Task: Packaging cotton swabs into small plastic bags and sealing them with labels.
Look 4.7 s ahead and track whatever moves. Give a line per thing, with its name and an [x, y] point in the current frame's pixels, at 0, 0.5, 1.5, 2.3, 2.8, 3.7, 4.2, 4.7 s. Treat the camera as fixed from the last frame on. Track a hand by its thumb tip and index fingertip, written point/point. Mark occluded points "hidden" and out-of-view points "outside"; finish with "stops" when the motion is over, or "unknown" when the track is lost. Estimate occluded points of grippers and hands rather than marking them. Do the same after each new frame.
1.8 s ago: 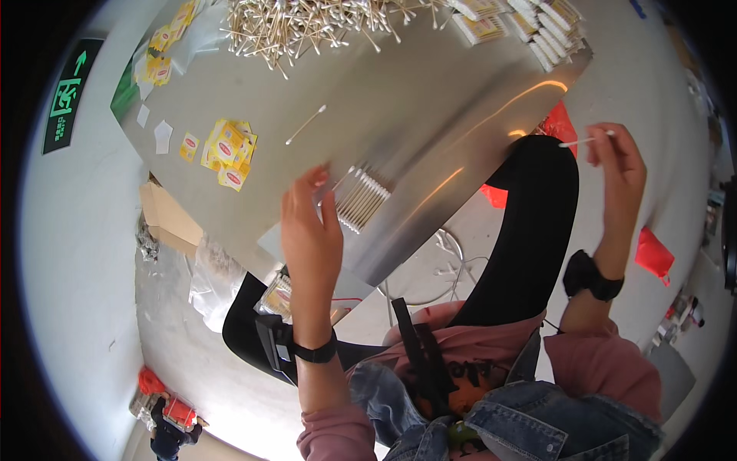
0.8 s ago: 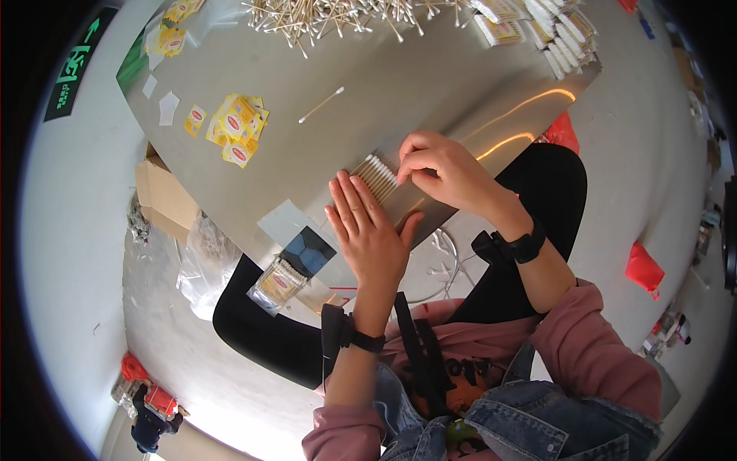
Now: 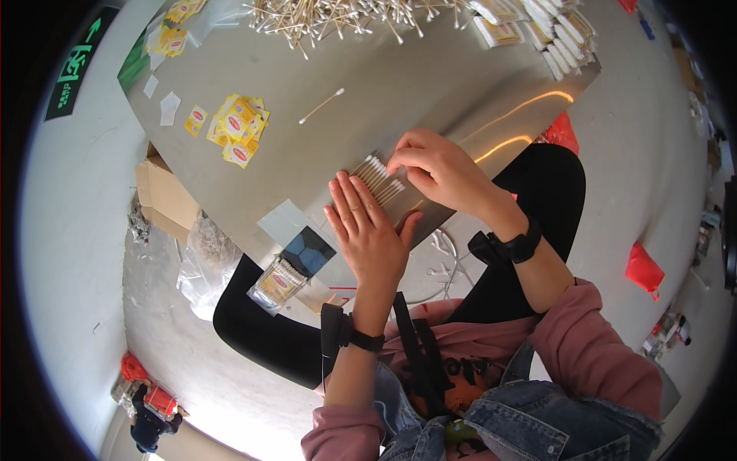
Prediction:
single cotton swab: [321, 106] [321, 106] [321, 106] [354, 172] hidden hidden hidden hidden
right hand: [409, 169]/[400, 172] [408, 167]/[394, 168] [404, 165]/[381, 153] [443, 129]/[434, 101] [508, 313]/[498, 315] [493, 346]/[485, 351] [538, 324]/[532, 331] [356, 155]/[344, 123]

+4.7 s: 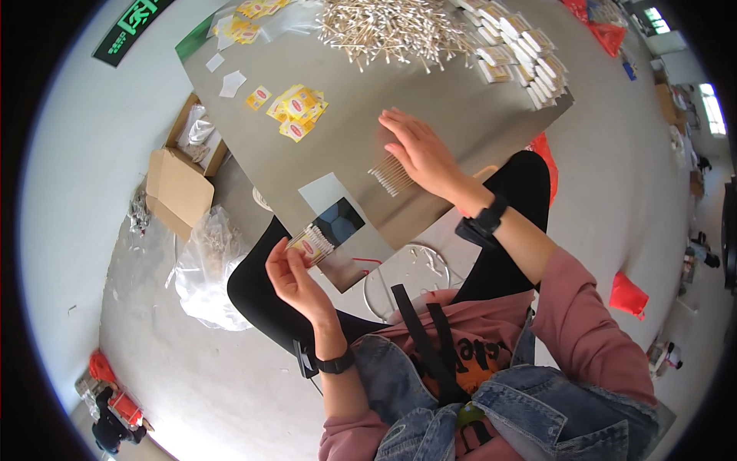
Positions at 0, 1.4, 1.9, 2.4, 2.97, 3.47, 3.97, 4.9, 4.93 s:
neat row of cotton swabs: [391, 175] [331, 227] stops
clear plastic bag with yellow label: [307, 247] [317, 243] stops
left hand: [290, 249]/[288, 240] [286, 223]/[295, 242] [289, 219]/[305, 233] [290, 221]/[304, 233] [289, 220]/[301, 235] [289, 220]/[301, 237] [291, 219]/[301, 236] [299, 220]/[301, 241] [299, 221]/[301, 240]
right hand: [391, 146]/[386, 120] [330, 190]/[311, 163] [324, 197]/[303, 172] [327, 201]/[302, 182] [324, 200]/[308, 194] [327, 206]/[320, 210] [310, 216]/[296, 214] [336, 208]/[330, 206] [334, 209]/[329, 208]

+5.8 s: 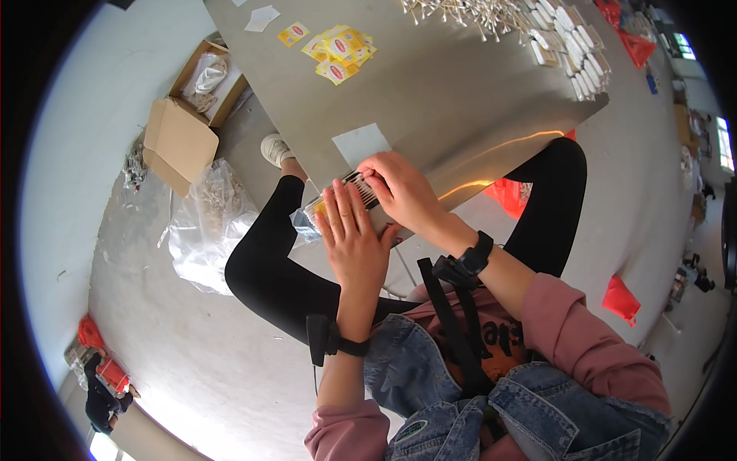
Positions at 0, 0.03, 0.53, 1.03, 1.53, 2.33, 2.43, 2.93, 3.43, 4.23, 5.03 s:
neat row of cotton swabs: [363, 191] [362, 192] [365, 192] [361, 192] [360, 191] [352, 194] [350, 195] [347, 199] [351, 199] stops
clear plastic bag with yellow label: [319, 214] [319, 214] [319, 214] [319, 214] [319, 214] [342, 208] stops
right hand: [369, 176]/[366, 171] [369, 175]/[366, 170] [367, 170]/[361, 168] [363, 168]/[362, 161] [365, 163]/[361, 152] [362, 166]/[347, 141] [363, 167]/[346, 141] [365, 166]/[338, 147] [353, 181]/[349, 160] stops

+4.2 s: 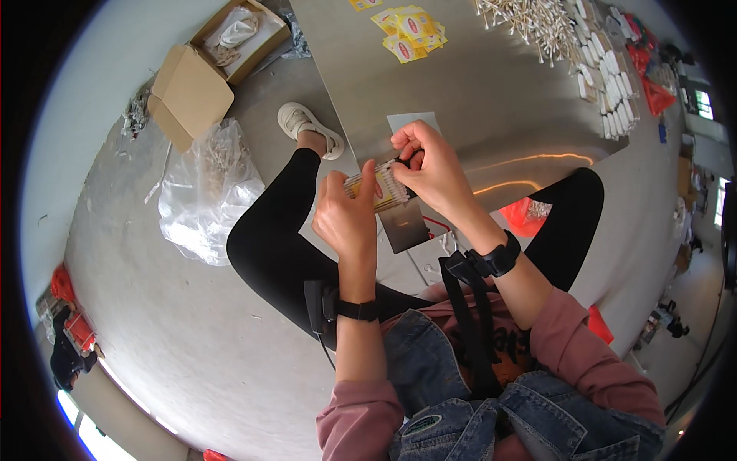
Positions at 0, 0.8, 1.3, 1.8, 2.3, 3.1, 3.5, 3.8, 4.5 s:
neat row of cotton swabs: [388, 184] [390, 183] [392, 183] [387, 187] [389, 186] [387, 189] [370, 192] [369, 194] hidden
left hand: [371, 164]/[347, 189] [368, 164]/[346, 187] [335, 162]/[340, 196] [324, 166]/[337, 195] [386, 214]/[373, 166] [386, 211]/[375, 165] [312, 199]/[321, 192] [317, 196]/[329, 184] [260, 218]/[251, 207]
right hand: [396, 166]/[397, 142] [396, 165]/[398, 144] [427, 154]/[396, 131] [414, 158]/[387, 132] [420, 159]/[388, 131] [415, 163]/[385, 133] [432, 161]/[403, 133] [412, 169]/[389, 138] [501, 83]/[530, 61]

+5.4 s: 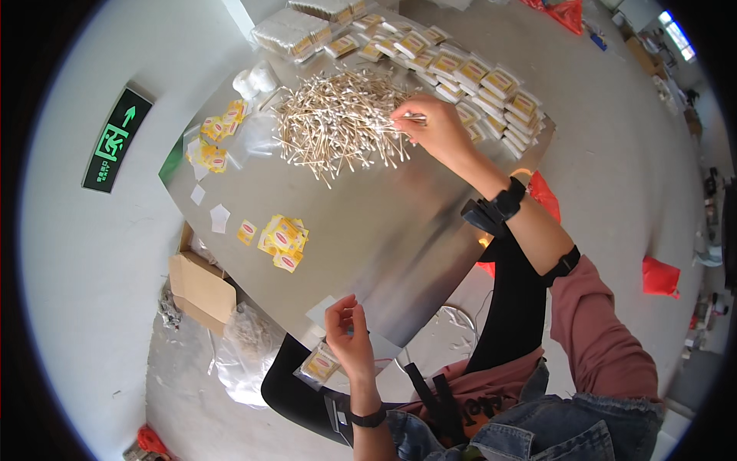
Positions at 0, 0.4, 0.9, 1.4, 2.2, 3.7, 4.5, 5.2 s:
loose handful of cotton swabs: [400, 120] [367, 222] [362, 236] [367, 238] [370, 234] [372, 254] [373, 248] [393, 246]
left hand: [358, 307]/[351, 298] [388, 289]/[350, 264] [349, 256]/[341, 232] [346, 273]/[343, 263] [344, 220]/[337, 216] [362, 266]/[365, 245] [351, 250]/[347, 241] [420, 254]/[371, 230]
right hand: [396, 122]/[395, 117] [376, 222]/[373, 217] [380, 254]/[359, 244] [394, 234]/[382, 224] [387, 241]/[375, 225] [391, 258]/[382, 257] [409, 243]/[409, 243] [405, 223]/[402, 216]

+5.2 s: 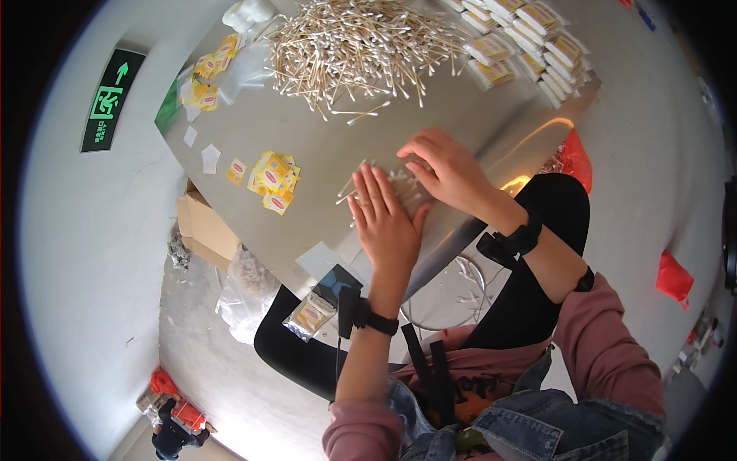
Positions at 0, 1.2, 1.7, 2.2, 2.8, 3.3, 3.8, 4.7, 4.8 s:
loose handful of cotton swabs: [397, 190] [385, 195] [389, 195] [380, 192] [389, 190] [372, 194] [372, 194] [362, 198] [362, 201]
right hand: [413, 164]/[409, 156] [406, 185]/[405, 180] [419, 142]/[424, 142] [392, 171]/[385, 167] [406, 172]/[396, 166] [390, 205]/[370, 168] [402, 173]/[390, 145] [386, 169]/[367, 151] [387, 167]/[369, 151]

